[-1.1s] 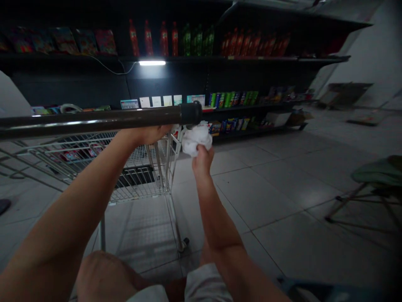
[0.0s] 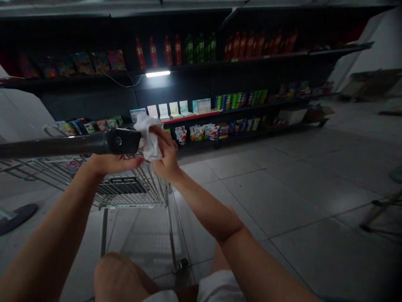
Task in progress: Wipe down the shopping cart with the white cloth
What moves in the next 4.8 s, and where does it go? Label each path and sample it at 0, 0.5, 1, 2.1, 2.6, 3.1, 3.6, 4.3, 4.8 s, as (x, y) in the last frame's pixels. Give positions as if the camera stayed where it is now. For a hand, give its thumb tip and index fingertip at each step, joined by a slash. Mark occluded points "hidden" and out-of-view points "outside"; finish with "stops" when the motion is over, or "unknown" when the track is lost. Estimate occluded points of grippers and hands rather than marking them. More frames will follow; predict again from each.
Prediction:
metal shopping cart: hidden (133, 174) (135, 168) (144, 163) (140, 163) (137, 164) (133, 165) (135, 167) (131, 169)
white cloth: (149, 137) (149, 140) (148, 143) (163, 203) (166, 191) (169, 177) (157, 171) (150, 143) (139, 148)

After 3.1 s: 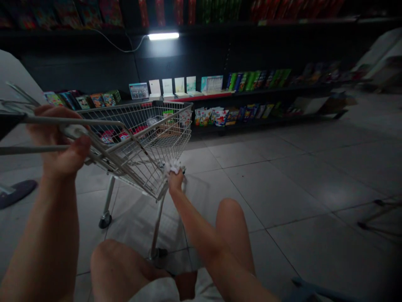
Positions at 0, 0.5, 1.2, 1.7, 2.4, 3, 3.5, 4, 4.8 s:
metal shopping cart: (136, 155) (131, 155) (132, 158) (129, 157) (134, 157) (136, 157) (135, 156) (133, 159) (127, 163)
white cloth: (173, 167) (159, 159) (152, 126) (139, 132) (143, 155) (170, 184) (162, 182) (151, 175) (150, 147)
right hand: (168, 173)/(167, 168) (156, 168)/(154, 156) (156, 131)/(150, 127) (140, 136)/(136, 133) (143, 166)/(137, 163) (172, 185)/(169, 188) (157, 179)/(157, 175) (152, 175)/(151, 176) (144, 155)/(141, 146)

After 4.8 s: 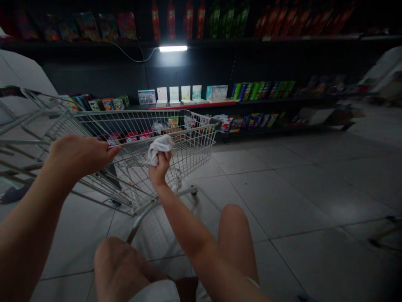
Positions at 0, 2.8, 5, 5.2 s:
metal shopping cart: (138, 161) (139, 163) (125, 168) (126, 168)
white cloth: (160, 148) (195, 169) hidden (197, 154)
left hand: (120, 151)/(102, 155) (139, 150)/(127, 151) stops
right hand: (154, 156)/(151, 147) (199, 168)/(198, 164) unknown

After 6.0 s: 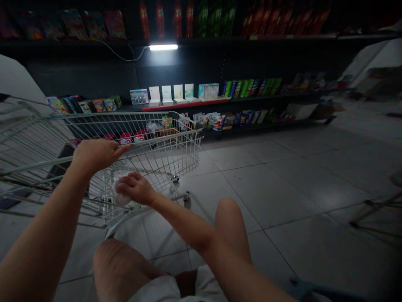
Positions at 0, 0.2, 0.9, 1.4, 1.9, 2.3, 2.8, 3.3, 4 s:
metal shopping cart: (113, 168) (111, 168) (114, 165) (107, 163) (104, 164) (101, 163) (109, 160) stops
white cloth: (121, 192) (159, 142) (193, 133) (182, 149) (181, 145) (175, 187) (178, 192) (173, 210) (179, 158)
left hand: (129, 148)/(116, 153) (126, 150)/(113, 156) (115, 150)/(103, 150) (173, 160)/(159, 156) (174, 164)/(160, 165) (175, 162)/(166, 161) (182, 157)/(169, 161) (181, 157)/(169, 160) (174, 170)/(164, 164)
right hand: (126, 185)/(123, 185) (152, 149)/(148, 146) (191, 136)/(189, 133) (184, 150)/(178, 148) (179, 145)/(177, 146) (175, 184)/(173, 184) (175, 194)/(174, 195) (175, 209)/(174, 209) (180, 160)/(180, 159)

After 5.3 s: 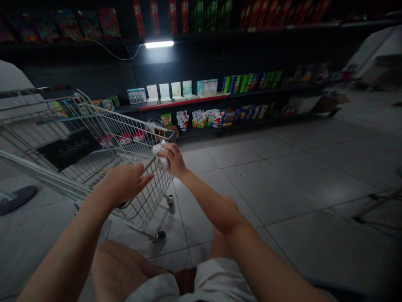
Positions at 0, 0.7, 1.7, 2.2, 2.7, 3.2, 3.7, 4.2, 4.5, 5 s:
metal shopping cart: (107, 164) (117, 157) (119, 156) (117, 159) (116, 160) (113, 157) (112, 162) (107, 162) (104, 164) (102, 166)
white cloth: (160, 154) (151, 183) (161, 186) (169, 179) (177, 173) (146, 213) (144, 158) (156, 134) (161, 142) (151, 155)
left hand: (148, 175)/(138, 177) (139, 168)/(132, 176) (137, 169)/(128, 175) (141, 167)/(134, 175) (140, 169)/(132, 177) (142, 165)/(136, 171) (136, 174)/(133, 175) (130, 177)/(127, 178) (136, 181)/(126, 184) (110, 195)/(96, 200)
right hand: (162, 158)/(160, 156) (153, 183)/(150, 185) (155, 190)/(154, 184) unknown

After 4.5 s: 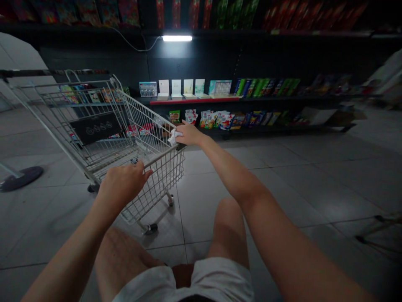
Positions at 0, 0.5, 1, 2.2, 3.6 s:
metal shopping cart: (121, 151) (117, 154) (118, 153) (150, 152) (150, 160)
white cloth: (174, 137) (164, 148) hidden (160, 208) (180, 206)
left hand: (150, 172)/(138, 173) (123, 182)/(108, 185) (153, 175)/(140, 171) (150, 168)/(143, 179) (159, 170)/(150, 179)
right hand: (176, 138)/(176, 137) (165, 147)/(168, 148) unknown

